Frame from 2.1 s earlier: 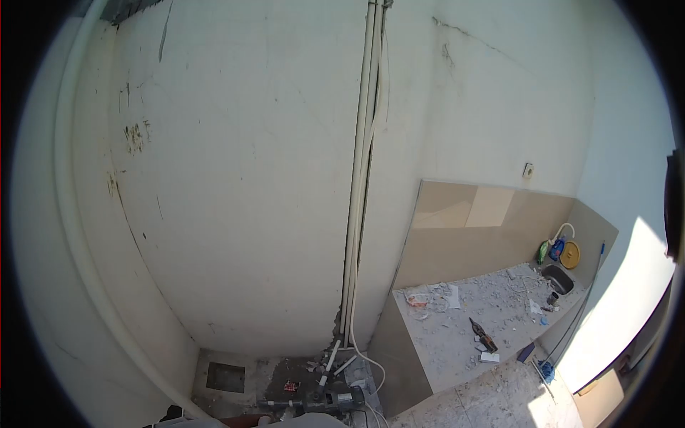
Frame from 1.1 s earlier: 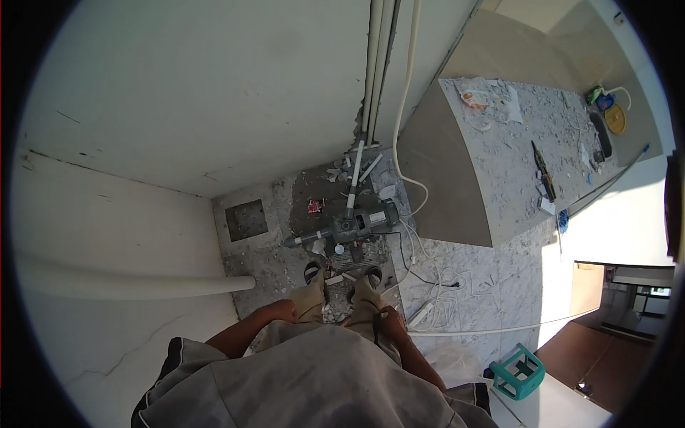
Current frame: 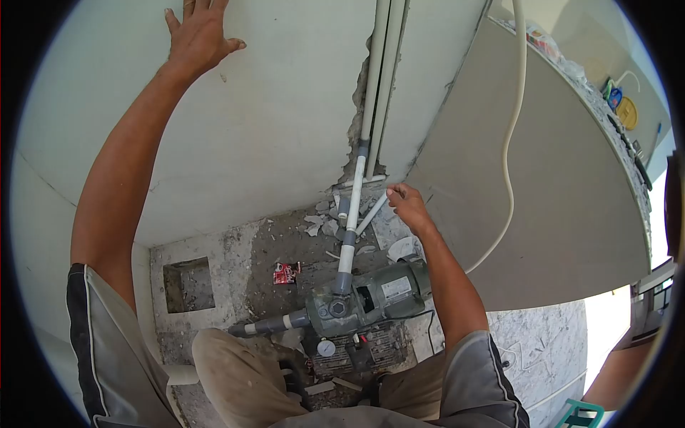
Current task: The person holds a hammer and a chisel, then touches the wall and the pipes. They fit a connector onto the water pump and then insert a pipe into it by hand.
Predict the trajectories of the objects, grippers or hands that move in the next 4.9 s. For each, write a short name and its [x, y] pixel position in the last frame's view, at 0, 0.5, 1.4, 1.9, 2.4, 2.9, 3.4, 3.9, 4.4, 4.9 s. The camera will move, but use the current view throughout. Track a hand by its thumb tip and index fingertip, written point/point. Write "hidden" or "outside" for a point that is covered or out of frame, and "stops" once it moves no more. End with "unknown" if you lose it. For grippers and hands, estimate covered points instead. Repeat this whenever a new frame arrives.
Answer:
long white PVC pipe: [386, 80] [387, 89] [386, 104] [392, 66] outside outside outside [386, 62] [382, 91] [389, 154]
left hand: [240, 46]/outside [235, 52]/outside [230, 52]/outside [229, 47]/outside [233, 51]/outside [221, 61]/outside [216, 57]/outside [221, 54]/outside unknown
right hand: [388, 194]/[389, 192] [367, 173]/[375, 166] [365, 173]/[370, 169] [367, 167]/[372, 161] [373, 130]/[383, 124] [376, 118]/[387, 114] [375, 116]/[385, 113] [376, 110]/[384, 110] [374, 110]/[383, 112] [440, 250]/[433, 243]

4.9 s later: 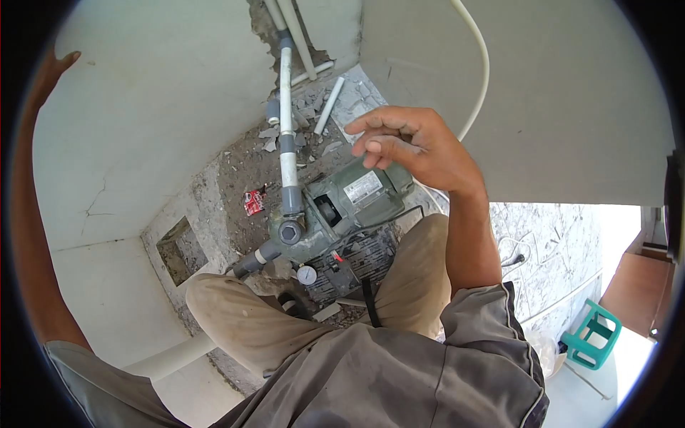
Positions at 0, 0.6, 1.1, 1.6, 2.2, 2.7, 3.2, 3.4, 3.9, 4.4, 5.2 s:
long white PVC pipe: [298, 34] [298, 34] [298, 34] [298, 34] [298, 34] [298, 34] [298, 34] [298, 34] outside outside outside
grey PVC tee connector: hidden hidden [442, 290] [485, 278] [442, 204] [452, 212] [422, 220] [349, 89] [342, 77] [338, 89] [336, 99]
right hand: [376, 134]/[364, 124] [456, 264]/[458, 262] [437, 277]/[439, 275] [476, 274]/[485, 270] [432, 216]/[442, 195] [442, 222]/[455, 201] [413, 215]/[411, 195] [349, 95]/[352, 89] [341, 82]/[349, 81] [340, 95]/[342, 95] [341, 101]/[335, 102]

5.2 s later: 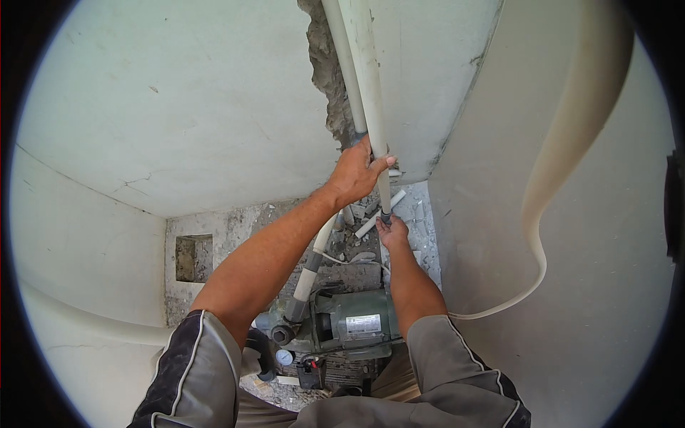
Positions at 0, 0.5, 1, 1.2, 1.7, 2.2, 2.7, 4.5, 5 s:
long white PVC pipe: [368, 86] [359, 84] [354, 74] [353, 71] [359, 75] [338, 80] [339, 72] outside hidden
grey PVC tee connector: [386, 219] [386, 219] [382, 207] [387, 194] [387, 194] [387, 214] [383, 215] hidden hidden
left hand: [391, 159]/[384, 146] [388, 165]/[382, 151] [384, 152]/[374, 141] [376, 125]/[361, 117] [384, 138]/[369, 125] [378, 161]/[364, 147] [381, 157]/[374, 148] [382, 61]/[363, 55] outside
right hand: [393, 214]/[388, 212] [391, 212]/[388, 211] [389, 206]/[384, 203] [373, 213]/[374, 210] [390, 211]/[390, 210] [382, 209]/[377, 207] [385, 209]/[382, 207] [406, 294]/[408, 275] [316, 105]/[351, 99]

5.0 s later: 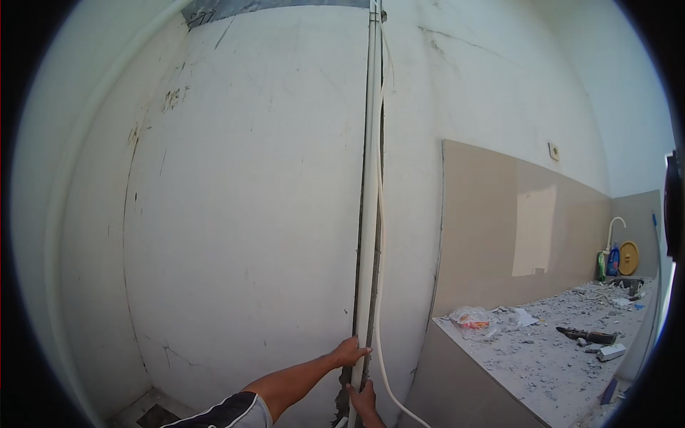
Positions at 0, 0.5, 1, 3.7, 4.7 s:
long white PVC pipe: [369, 214] [375, 213] [373, 242] hidden hidden
left hand: [370, 349]/[364, 346] [380, 331]/[375, 328] [377, 330]/[371, 327] unknown

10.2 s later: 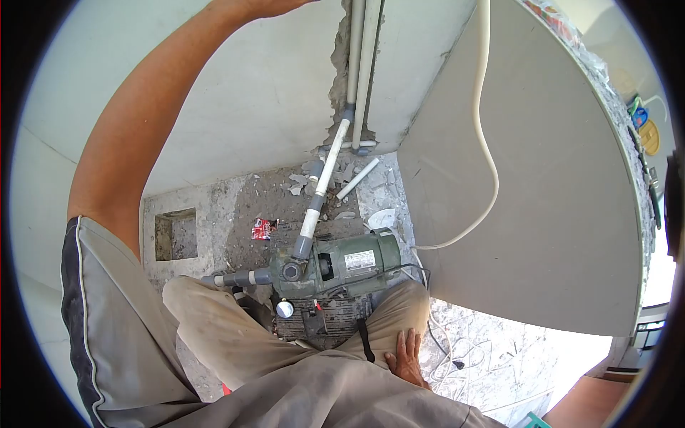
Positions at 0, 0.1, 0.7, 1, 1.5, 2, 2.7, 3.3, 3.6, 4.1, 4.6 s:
left hand: outside [289, 54]/[294, 3] [258, 204]/[258, 166] [245, 223]/[244, 193] [240, 241]/[238, 214] [221, 230]/[219, 213] [115, 399]/[128, 379] [116, 392]/[128, 374] [111, 399]/[122, 381] [124, 417]/[133, 402] unknown
right hand: [390, 355]/[403, 335] [396, 360]/[412, 342] [404, 351]/[412, 341] [412, 347]/[423, 338] [606, 273]/[642, 285] [601, 275]/[643, 265] outside outside outside unknown

